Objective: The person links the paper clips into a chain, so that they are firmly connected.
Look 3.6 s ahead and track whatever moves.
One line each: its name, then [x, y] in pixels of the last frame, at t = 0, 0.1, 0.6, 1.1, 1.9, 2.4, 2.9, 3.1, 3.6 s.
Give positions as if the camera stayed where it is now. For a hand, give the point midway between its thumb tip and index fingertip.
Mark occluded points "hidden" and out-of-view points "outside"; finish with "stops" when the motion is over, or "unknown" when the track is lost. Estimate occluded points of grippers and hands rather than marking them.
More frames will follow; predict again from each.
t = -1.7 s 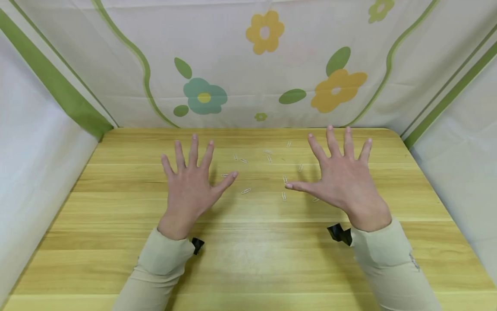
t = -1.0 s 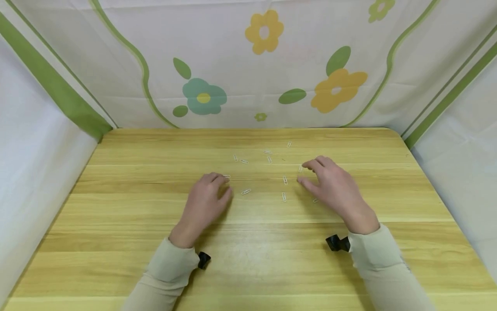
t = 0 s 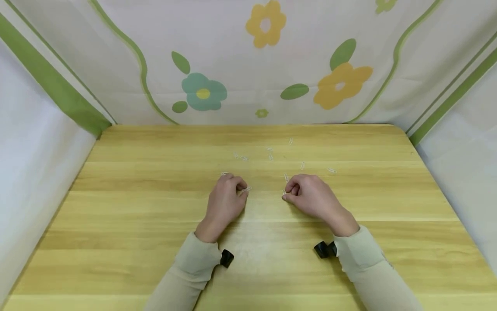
white paper clip: [247, 189] [248, 189] [249, 188] [249, 189] [244, 183] [249, 184] [253, 183] [254, 182] [260, 176]
white paper clip: [284, 197] [284, 196] [284, 195] [284, 196] [283, 195] [282, 195] [283, 195] [283, 195] [279, 178]
left hand: [248, 193] [246, 193] [245, 193] [245, 193] [242, 186] [246, 190] [251, 189] [252, 186] [261, 179]
right hand: [287, 197] [286, 197] [286, 196] [287, 196] [286, 198] [286, 199] [287, 199] [286, 198] [282, 180]

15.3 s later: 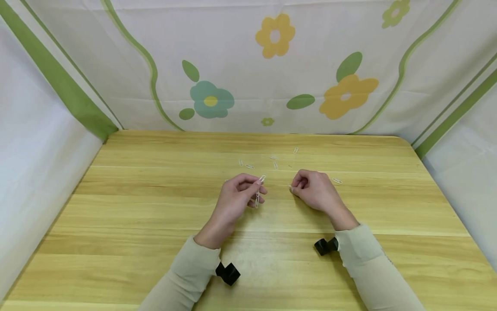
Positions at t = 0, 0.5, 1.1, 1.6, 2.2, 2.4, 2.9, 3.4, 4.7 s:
white paper clip: [256, 204] [265, 215] [261, 211] [260, 211] [261, 211] [261, 212] [261, 213] [262, 213] hidden
white paper clip: [258, 196] [266, 206] [262, 203] stops
white paper clip: [262, 179] [269, 189] [266, 185] [266, 186] [266, 188] [266, 187] [266, 188] [266, 188] [263, 186]
white paper clip: [292, 187] [288, 184] [280, 180] [280, 181] [279, 179] [279, 180] [278, 182] [278, 190] [278, 189]
left hand: [263, 184] [269, 192] [267, 190] [267, 191] [267, 192] [267, 192] [268, 192] [268, 192] [264, 189]
right hand: [293, 189] [289, 185] [284, 180] [283, 181] [283, 181] [283, 181] [282, 182] [280, 189] [280, 183]

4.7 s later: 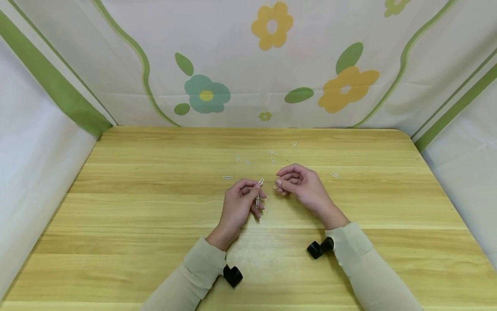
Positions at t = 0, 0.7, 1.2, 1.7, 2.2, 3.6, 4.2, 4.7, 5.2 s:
white paper clip: [261, 183] [262, 183] [262, 183] [266, 185] [264, 184] [268, 187] stops
left hand: [262, 186] [263, 187] [263, 187] [267, 190] [265, 189] [269, 191] stops

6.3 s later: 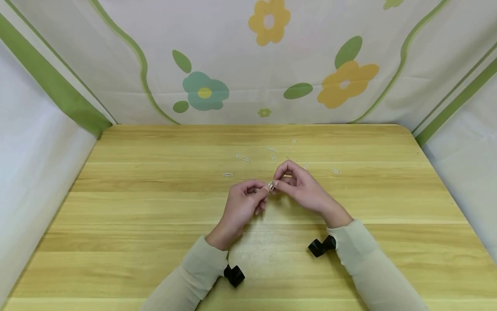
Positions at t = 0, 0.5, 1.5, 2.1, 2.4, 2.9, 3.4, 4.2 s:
white paper clip: [269, 187] [268, 185] [266, 186] [269, 183] [276, 181] [266, 199] [261, 202] [260, 204]
white paper clip: [273, 185] [271, 184] [269, 184] [277, 176] [282, 174] [276, 185] [271, 182] [269, 183]
white paper clip: [335, 171] [335, 171] [335, 171] [335, 171] [335, 171] [335, 171] [337, 172] [281, 185]
right hand: [276, 182] [275, 185] [270, 192] [285, 174] [287, 174] [291, 177] [339, 172] [284, 183]

